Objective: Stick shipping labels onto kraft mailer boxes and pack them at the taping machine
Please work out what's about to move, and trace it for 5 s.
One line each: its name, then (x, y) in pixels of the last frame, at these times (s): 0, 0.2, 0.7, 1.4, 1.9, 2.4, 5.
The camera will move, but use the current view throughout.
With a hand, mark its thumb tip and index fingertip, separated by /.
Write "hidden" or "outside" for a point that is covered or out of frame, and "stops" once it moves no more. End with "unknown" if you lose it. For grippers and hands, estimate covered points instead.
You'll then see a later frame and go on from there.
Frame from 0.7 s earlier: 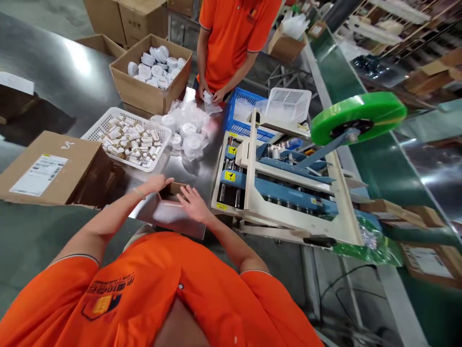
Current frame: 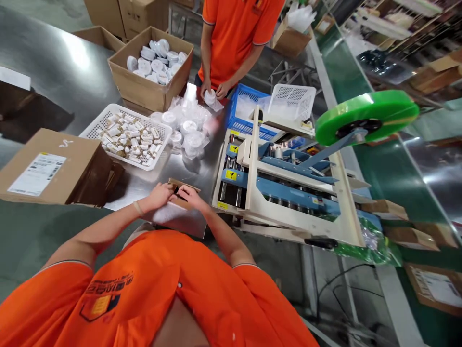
kraft mailer box with label: (182, 195) (180, 196) (167, 187) (163, 189) (168, 197) (169, 192) hidden
white round item in plastic bag: hidden hidden (193, 142) (187, 144) (159, 193) hidden hidden
left hand: (176, 198)/(174, 197) (177, 191)/(170, 185) (167, 191)/(156, 175) (157, 196)/(159, 178) (165, 195)/(157, 176) (167, 197)/(171, 193) unknown
right hand: (175, 191)/(176, 196) (174, 196)/(178, 180) (172, 190)/(175, 183) (178, 153)/(179, 148) (164, 201)/(162, 198) unknown

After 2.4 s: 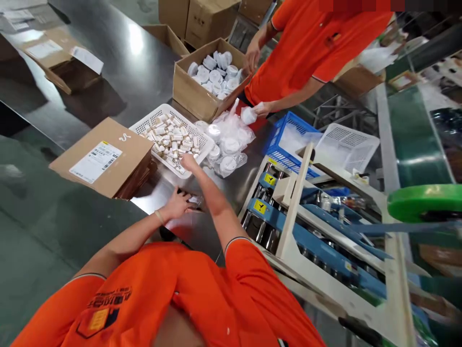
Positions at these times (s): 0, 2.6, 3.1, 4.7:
kraft mailer box with label: (189, 201) hidden (260, 190) (443, 311)
kraft mailer box with label: (103, 157) (103, 157) hidden (197, 210)

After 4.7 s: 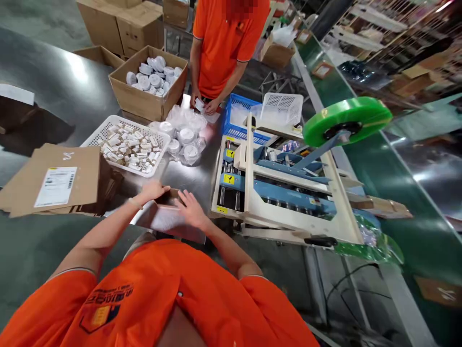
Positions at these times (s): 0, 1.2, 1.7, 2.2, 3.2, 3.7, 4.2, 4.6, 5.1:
kraft mailer box with label: (169, 199) (168, 199) (160, 189) (161, 189) (151, 189) (156, 189) (152, 189) (174, 191) (173, 193)
white round item in plastic bag: (191, 153) (191, 153) (191, 153) (187, 152) hidden hidden hidden (180, 192) (177, 193)

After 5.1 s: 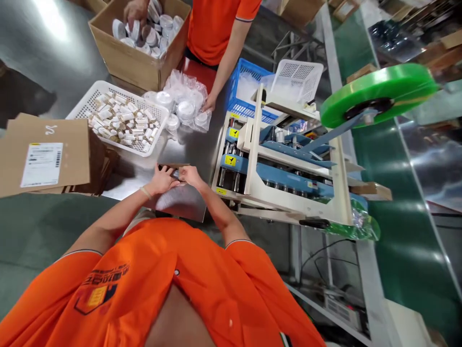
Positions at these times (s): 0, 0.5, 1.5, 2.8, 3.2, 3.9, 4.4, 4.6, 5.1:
kraft mailer box with label: (173, 174) (172, 173) (226, 142) hidden (371, 189) stops
kraft mailer box with label: (46, 154) (46, 154) hidden (140, 167) (168, 179) (183, 179) (174, 178) (172, 168) (164, 168)
left hand: (179, 183)/(176, 183) (170, 173)/(167, 166) (222, 146)/(220, 134) (124, 170)/(111, 153) (165, 170)/(157, 179) (175, 188)/(172, 178) (177, 176)/(167, 166) (168, 170)/(153, 159) (152, 179)/(155, 162)

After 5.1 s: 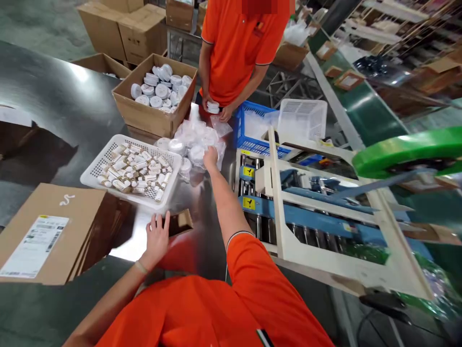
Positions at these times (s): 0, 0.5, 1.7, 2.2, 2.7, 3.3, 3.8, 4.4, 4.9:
kraft mailer box with label: (178, 223) (179, 221) hidden (197, 220) (183, 216) (182, 216) (181, 217) (182, 218) (213, 184)
white round item in plastic bag: (196, 154) (199, 161) hidden hidden hidden (183, 224) (185, 219) hidden hidden
right hand: (206, 154)/(206, 150) (197, 172)/(198, 160) unknown

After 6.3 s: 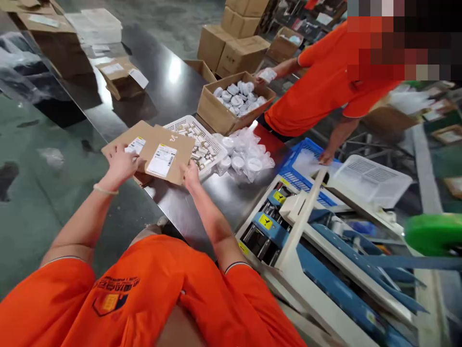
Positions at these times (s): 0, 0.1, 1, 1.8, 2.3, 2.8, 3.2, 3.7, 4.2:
kraft mailer box with label: (166, 155) (182, 151) (208, 214) (207, 206) (197, 196) (198, 201) (191, 202) (192, 203) (201, 200)
white round item in plastic bag: hidden hidden hidden (255, 164) (255, 164) (250, 162) (209, 185) (192, 198) hidden
left hand: (140, 157)/(136, 154) (149, 160)/(143, 151) unknown
right hand: (180, 159)/(181, 155) (194, 164)/(195, 157) (211, 208)/(205, 207) (201, 221)/(214, 203) unknown

